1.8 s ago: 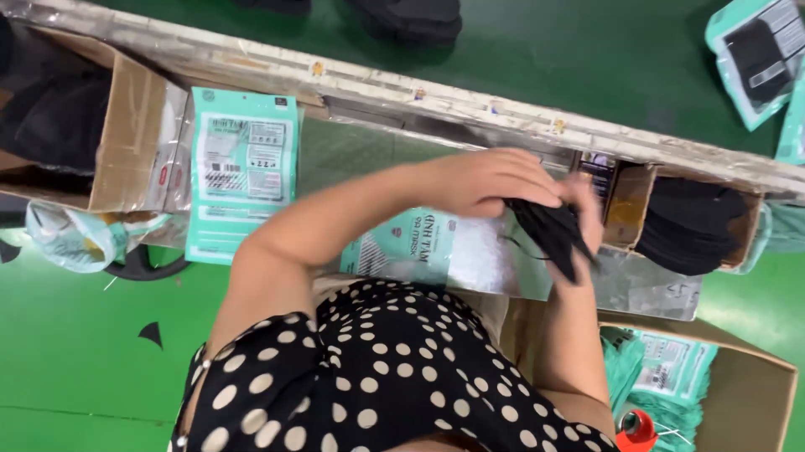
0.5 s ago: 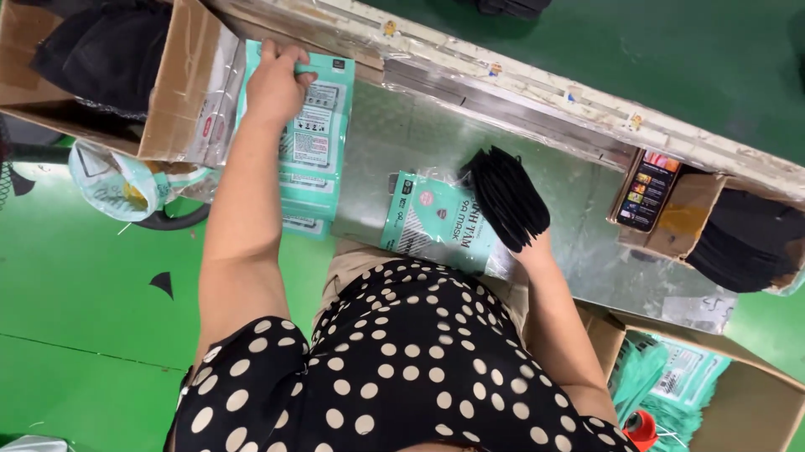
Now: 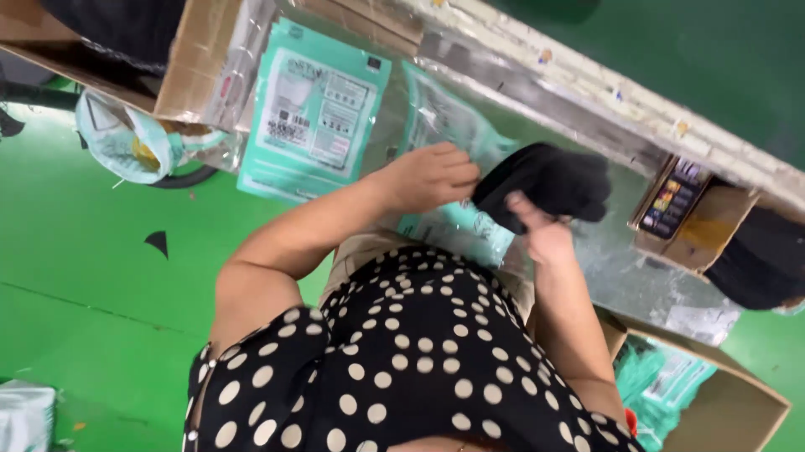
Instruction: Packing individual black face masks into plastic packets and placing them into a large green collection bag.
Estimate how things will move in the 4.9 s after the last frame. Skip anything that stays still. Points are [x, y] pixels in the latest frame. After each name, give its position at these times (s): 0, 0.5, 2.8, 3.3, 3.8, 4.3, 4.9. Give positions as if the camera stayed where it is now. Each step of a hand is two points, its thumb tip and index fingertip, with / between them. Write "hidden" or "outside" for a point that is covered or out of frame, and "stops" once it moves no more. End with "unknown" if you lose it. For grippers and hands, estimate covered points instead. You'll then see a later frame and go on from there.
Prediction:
stack of black masks: [543, 185] [524, 205] outside stops
teal plastic packet: [450, 132] [450, 214] outside stops
stack of black masks: hidden hidden hidden [678, 65] [611, 163] [597, 162] [545, 203]
small pile of black masks: hidden hidden hidden hidden [694, 31] [694, 31] [676, 0]
left hand: [451, 200]/[467, 190] [488, 177]/[485, 162] unknown
right hand: [509, 206]/[519, 186] [504, 223]/[514, 197] [627, 213]/[618, 205] [684, 168]/[705, 157] [701, 148]/[707, 146] [693, 146]/[709, 132] [547, 221]/[547, 204]

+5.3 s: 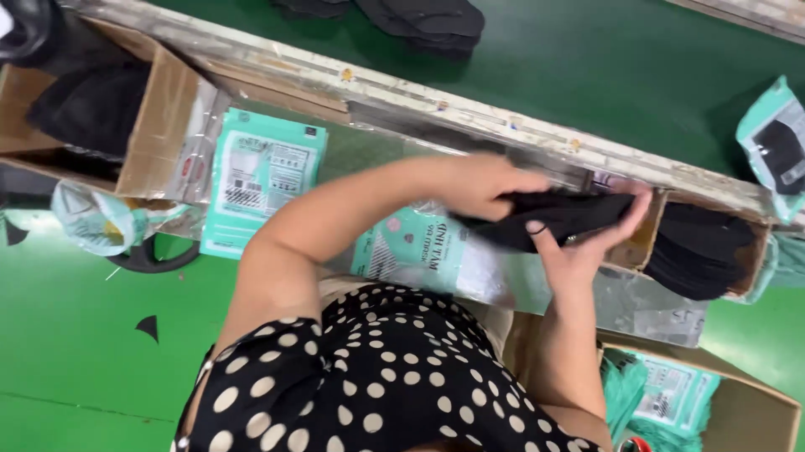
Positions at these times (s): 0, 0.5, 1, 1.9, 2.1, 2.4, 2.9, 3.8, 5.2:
stack of black masks: [547, 218] [458, 198] [467, 200] [480, 190] [456, 190] [424, 230] [424, 231] [734, 96] [734, 96]
teal plastic packet: [267, 173] [267, 173] [265, 155] [380, 172] [404, 212] [415, 220] [425, 225] [717, 111] [717, 111]
stack of black masks: hidden hidden hidden hidden hidden hidden hidden [556, 49] [482, 215]
teal plastic packet: hidden hidden hidden [268, 170] [268, 170] [268, 170] [268, 170] [268, 170] [316, 143]
left hand: [508, 199]/[542, 179] [436, 217]/[445, 149] [306, 114]/[303, 102] [428, 208]/[433, 174] [422, 162]/[418, 162] [458, 192]/[453, 184] [450, 209]/[442, 200] [539, 68]/[557, 42] [356, 146]/[351, 138]
right hand: [535, 222]/[622, 194] [445, 228]/[452, 202] [472, 218]/[475, 201] [444, 210]/[447, 196] [463, 210]/[462, 190] [431, 240]/[436, 226] [451, 213]/[448, 205] [540, 218]/[569, 202] [461, 226]/[469, 189]

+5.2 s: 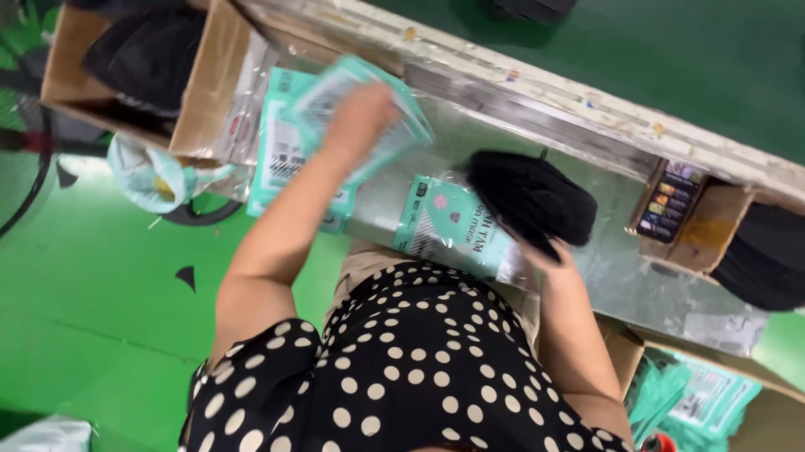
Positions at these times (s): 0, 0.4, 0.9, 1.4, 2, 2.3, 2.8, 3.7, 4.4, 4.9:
stack of black masks: [533, 201] [516, 186] [461, 205] [463, 207] [709, 121] [755, 68] stops
teal plastic packet: [362, 116] [441, 121] [454, 203] [471, 209] [695, 113] [753, 78] stops
stack of black masks: hidden hidden hidden hidden hidden hidden [493, 170] [491, 190] [482, 178] [435, 206]
teal plastic packet: hidden [309, 146] [309, 146] [309, 146] [309, 146] [309, 146] [309, 146] [381, 126] [446, 188] [450, 210]
left hand: [395, 120]/[391, 112] [446, 196]/[465, 186] [485, 159]/[477, 158] [488, 186]/[485, 180] [517, 45]/[515, 19] unknown
right hand: [505, 211]/[516, 172] [481, 194]/[487, 177] [472, 218]/[470, 211] [491, 198]/[494, 187] [635, 179]/[620, 166] [567, 183]/[618, 161] [479, 190]/[520, 149] [487, 201]/[491, 173] [476, 205]/[474, 187] [477, 209]/[487, 194]

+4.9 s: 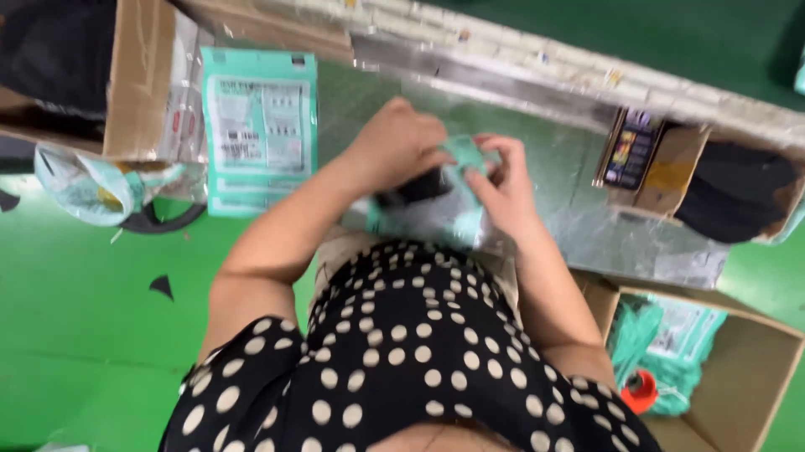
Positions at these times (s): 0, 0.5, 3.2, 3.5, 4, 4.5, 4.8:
stack of black masks: [418, 186] [424, 203] outside outside outside outside hidden
teal plastic packet: [430, 188] [424, 201] outside stops
stack of black masks: hidden hidden [490, 148] [474, 169] [454, 142] [485, 134] [480, 155]
small pile of black masks: hidden hidden outside [479, 126] hidden hidden hidden
teal plastic packet: [260, 121] [260, 121] [260, 121] [260, 121] [260, 121] [265, 110] [343, 93]
left hand: [452, 161]/[442, 151] [448, 167]/[446, 156] outside [468, 86]/[467, 70] [431, 151]/[436, 102] [290, 57]/[274, 50] [383, 110]/[387, 101]
right hand: [462, 185]/[470, 168] [467, 178]/[471, 175] [481, 169]/[481, 158] [492, 163]/[517, 126] [436, 182]/[455, 131] [465, 160]/[465, 141] [463, 168]/[467, 135]

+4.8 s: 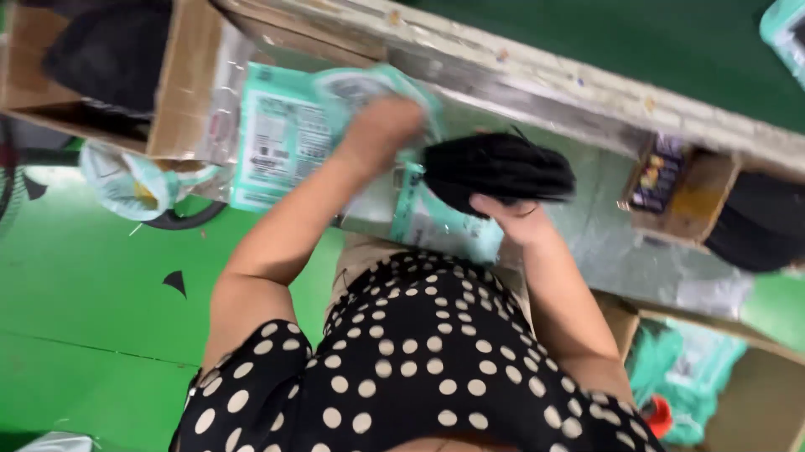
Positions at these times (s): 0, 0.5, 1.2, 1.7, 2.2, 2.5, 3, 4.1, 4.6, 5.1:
stack of black masks: [497, 172] [491, 155] [441, 178] [449, 192] [783, 31] hidden hidden hidden hidden hidden
teal plastic packet: [377, 107] [445, 169] [461, 179] [461, 187] [782, 47] hidden hidden hidden hidden hidden
stack of black masks: hidden hidden hidden hidden outside [549, 172] [482, 187] [503, 174] [444, 205] [443, 212]
teal plastic packet: hidden [288, 140] [288, 140] [288, 140] [288, 140] [288, 140] [288, 140] [424, 121] [440, 200] [451, 210]
left hand: [406, 125]/[410, 116] [446, 152]/[443, 119] [472, 152]/[462, 147] [479, 154]/[468, 149] [513, 37]/[514, 1] [495, 169]/[541, 149] [461, 182]/[474, 130] [441, 188]/[454, 182] [467, 166]/[471, 162] [474, 183]/[473, 173]
right hand: [479, 184]/[484, 153] [478, 178]/[479, 160] [480, 187]/[488, 165] [483, 176]/[486, 171] [560, 174]/[552, 166] [524, 166]/[567, 139] [463, 196]/[474, 162] [472, 183]/[478, 169] [457, 210]/[452, 194] [482, 186]/[485, 169]

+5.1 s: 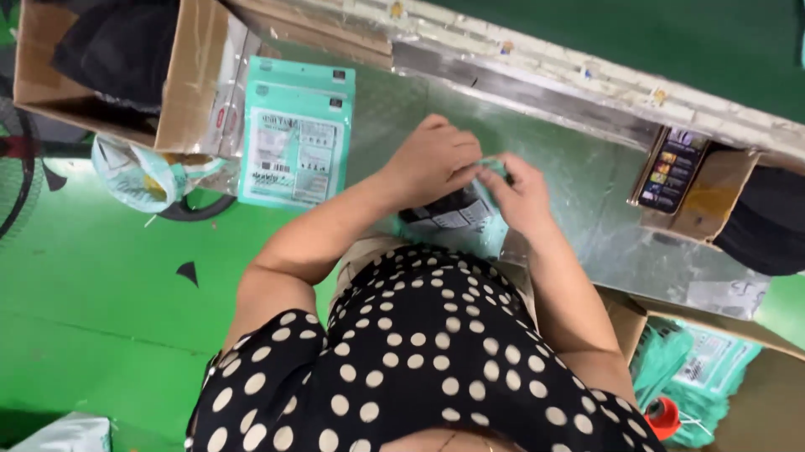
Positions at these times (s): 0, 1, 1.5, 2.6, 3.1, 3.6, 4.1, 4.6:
stack of black masks: [443, 206] [728, 29] [728, 29] hidden hidden hidden hidden hidden
teal plastic packet: [450, 203] [719, 24] [719, 24] hidden hidden hidden hidden hidden
stack of black masks: hidden hidden [527, 127] [477, 157] [502, 142] [507, 144] [511, 152] [485, 150]
teal plastic packet: [296, 144] [296, 144] [296, 144] [296, 144] [304, 148] [294, 148] [417, 113] [429, 175]
right hand: [481, 179]/[484, 162] [500, 185]/[503, 176] [523, 152]/[541, 110] [468, 180]/[496, 131] [487, 171]/[490, 149] [488, 167]/[497, 148] [478, 181]/[484, 152] [478, 177]/[483, 151]

